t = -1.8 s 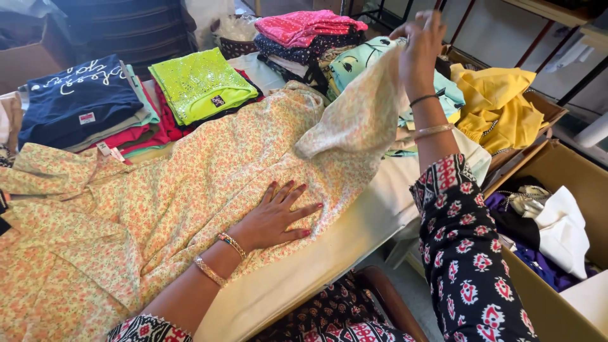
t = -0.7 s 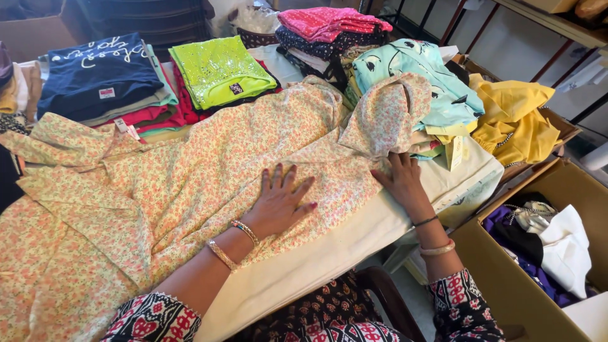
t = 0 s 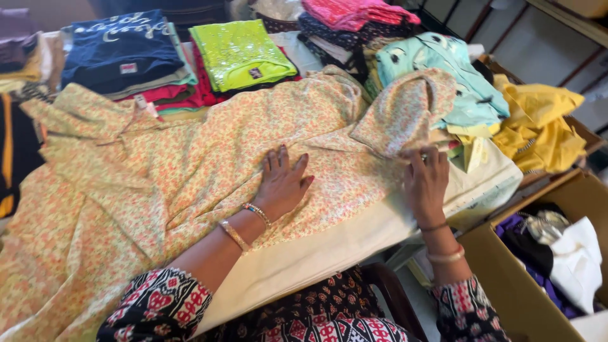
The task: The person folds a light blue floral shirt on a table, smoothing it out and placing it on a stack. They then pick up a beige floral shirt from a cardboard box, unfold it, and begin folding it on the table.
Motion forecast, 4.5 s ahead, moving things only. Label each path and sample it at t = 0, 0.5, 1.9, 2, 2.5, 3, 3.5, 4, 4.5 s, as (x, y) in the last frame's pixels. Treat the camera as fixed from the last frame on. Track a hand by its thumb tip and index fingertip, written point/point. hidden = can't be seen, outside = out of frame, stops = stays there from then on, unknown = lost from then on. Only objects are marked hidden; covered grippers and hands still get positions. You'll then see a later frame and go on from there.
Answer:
beige floral shirt: (219, 171) (231, 173) (244, 163) (245, 162) (248, 159) (252, 157) (256, 158) (254, 161) (248, 165)
left hand: (312, 179)/(303, 154) (279, 186)/(275, 165) (94, 215)/(63, 213) (87, 229)/(63, 227) (53, 219)/(50, 215) (63, 151)/(70, 137) (81, 131)/(67, 129) (264, 211)/(246, 213) (78, 272)/(57, 258)
right hand: (405, 168)/(402, 159) (334, 155)/(324, 128) (286, 200)/(263, 174) (286, 200)/(262, 174) (285, 201)/(262, 174) (287, 202)/(264, 174) (287, 204)/(263, 177) (287, 200)/(265, 174) (272, 221)/(250, 201)

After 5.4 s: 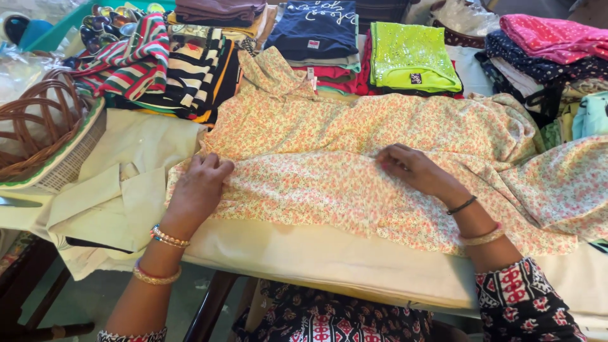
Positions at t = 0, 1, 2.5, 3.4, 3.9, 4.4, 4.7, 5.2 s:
beige floral shirt: (366, 160) (372, 157) (374, 149) (360, 171) (364, 176) (363, 161) stops
left hand: (221, 180)/(227, 168) (198, 193)/(202, 188) (414, 187)/(421, 174) (312, 115)/(315, 100) (325, 109)/(326, 90) (404, 187)/(422, 165) (403, 186)/(422, 163) (406, 183)/(424, 160)
right hand: (384, 173)/(380, 168) (359, 214)/(357, 209) (411, 179)/(408, 179) (491, 147)/(497, 133) (511, 123)/(538, 106) (502, 103)/(511, 105) (492, 125)/(513, 122) (535, 111)/(550, 100)

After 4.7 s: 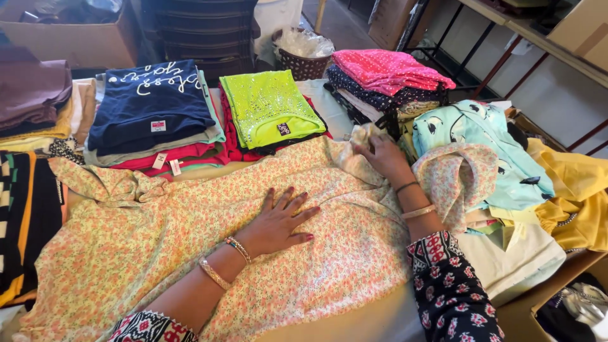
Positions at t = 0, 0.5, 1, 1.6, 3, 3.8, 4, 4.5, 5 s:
beige floral shirt: (261, 220) (263, 221) (258, 233) (264, 223) (249, 227) (261, 236) (268, 226) (262, 224) (257, 221)
left hand: (311, 239)/(318, 208) (312, 236)/(319, 205) (270, 181)/(266, 165) (233, 174)/(226, 159) (312, 237)/(319, 203) (242, 195)/(242, 186) (221, 187)/(218, 174) (183, 193)/(179, 170) (189, 198)/(195, 173)
right hand: (359, 146)/(372, 139) (385, 130)/(392, 120) (361, 159)/(370, 130) (388, 132)/(389, 106) (340, 184)/(349, 179) (395, 157)/(406, 155) (404, 183)/(411, 175) (382, 166)/(383, 157) (352, 142)/(338, 128)

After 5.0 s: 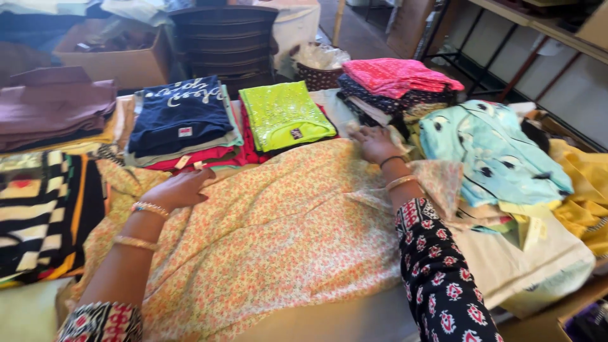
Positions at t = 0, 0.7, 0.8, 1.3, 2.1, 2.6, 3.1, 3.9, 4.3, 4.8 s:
beige floral shirt: (271, 223) (281, 231) (280, 232) (278, 244) (279, 242) (269, 249) (272, 249) (284, 247) (281, 249) (280, 252)
left hand: (208, 200)/(213, 177) (182, 190)/(179, 170) (167, 194)/(168, 177) (109, 253)/(106, 249) (119, 212)/(130, 189) (44, 252)/(46, 240) (138, 335)/(140, 328) (94, 221)/(95, 223) (137, 240)/(138, 229) (109, 263)/(115, 254)
right hand: (364, 147)/(350, 134) (401, 138)/(394, 130) (405, 142)/(399, 134) (427, 181)/(417, 170) (365, 183)/(369, 169) (376, 176)/(378, 166) (377, 177)/(382, 168) (393, 179)/(392, 170) (395, 175)/(389, 169) (392, 175)/(386, 171)

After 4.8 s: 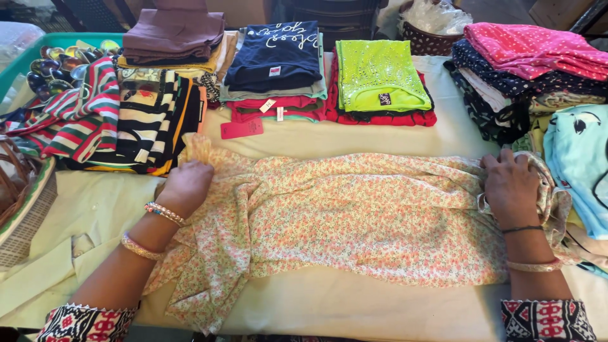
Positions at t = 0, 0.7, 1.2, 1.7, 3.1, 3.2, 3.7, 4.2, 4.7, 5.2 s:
left hand: (201, 178)/(206, 172) (201, 134)/(206, 131) (178, 122)/(177, 118) (280, 143)/(271, 138) (340, 172)/(331, 157) (341, 177)/(329, 165) (314, 166)/(317, 147) (311, 184)/(314, 152) (405, 222)/(446, 213) (425, 217)/(421, 208)
right hand: (492, 173)/(486, 166) (428, 184)/(425, 165) (430, 185)/(425, 163) (432, 184)/(427, 164) (444, 273)/(443, 231) (414, 312)/(407, 258) (394, 266)/(385, 247) (486, 243)/(486, 239) (443, 261)/(463, 224) (515, 263)/(527, 253)

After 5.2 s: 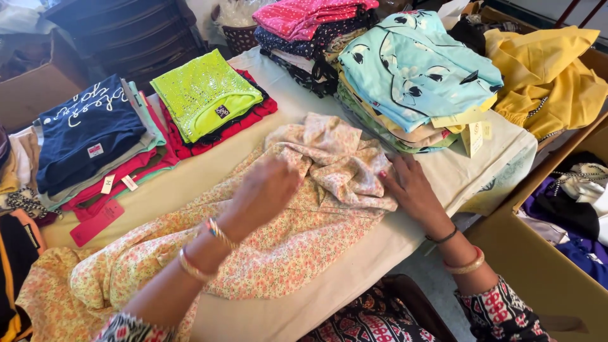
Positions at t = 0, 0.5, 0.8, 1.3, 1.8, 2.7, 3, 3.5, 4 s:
beige floral shirt: (237, 233) (232, 225) (229, 224) (230, 224) (236, 220) (227, 225) (232, 221) (223, 229) (227, 225)
left hand: (298, 188)/(291, 182) (322, 252)/(327, 218) (323, 251)/(329, 213) (324, 250)/(327, 212) (322, 249)/(323, 210) (322, 248)/(327, 210) (327, 248)/(329, 210) stops
right hand: (382, 175)/(386, 161) (406, 139)/(403, 126) (371, 184)/(379, 164) (407, 159)/(412, 153) (425, 165)/(421, 151) (334, 124)/(342, 112) (308, 125)/(308, 105) (350, 112)/(352, 105) (315, 77)/(315, 63)

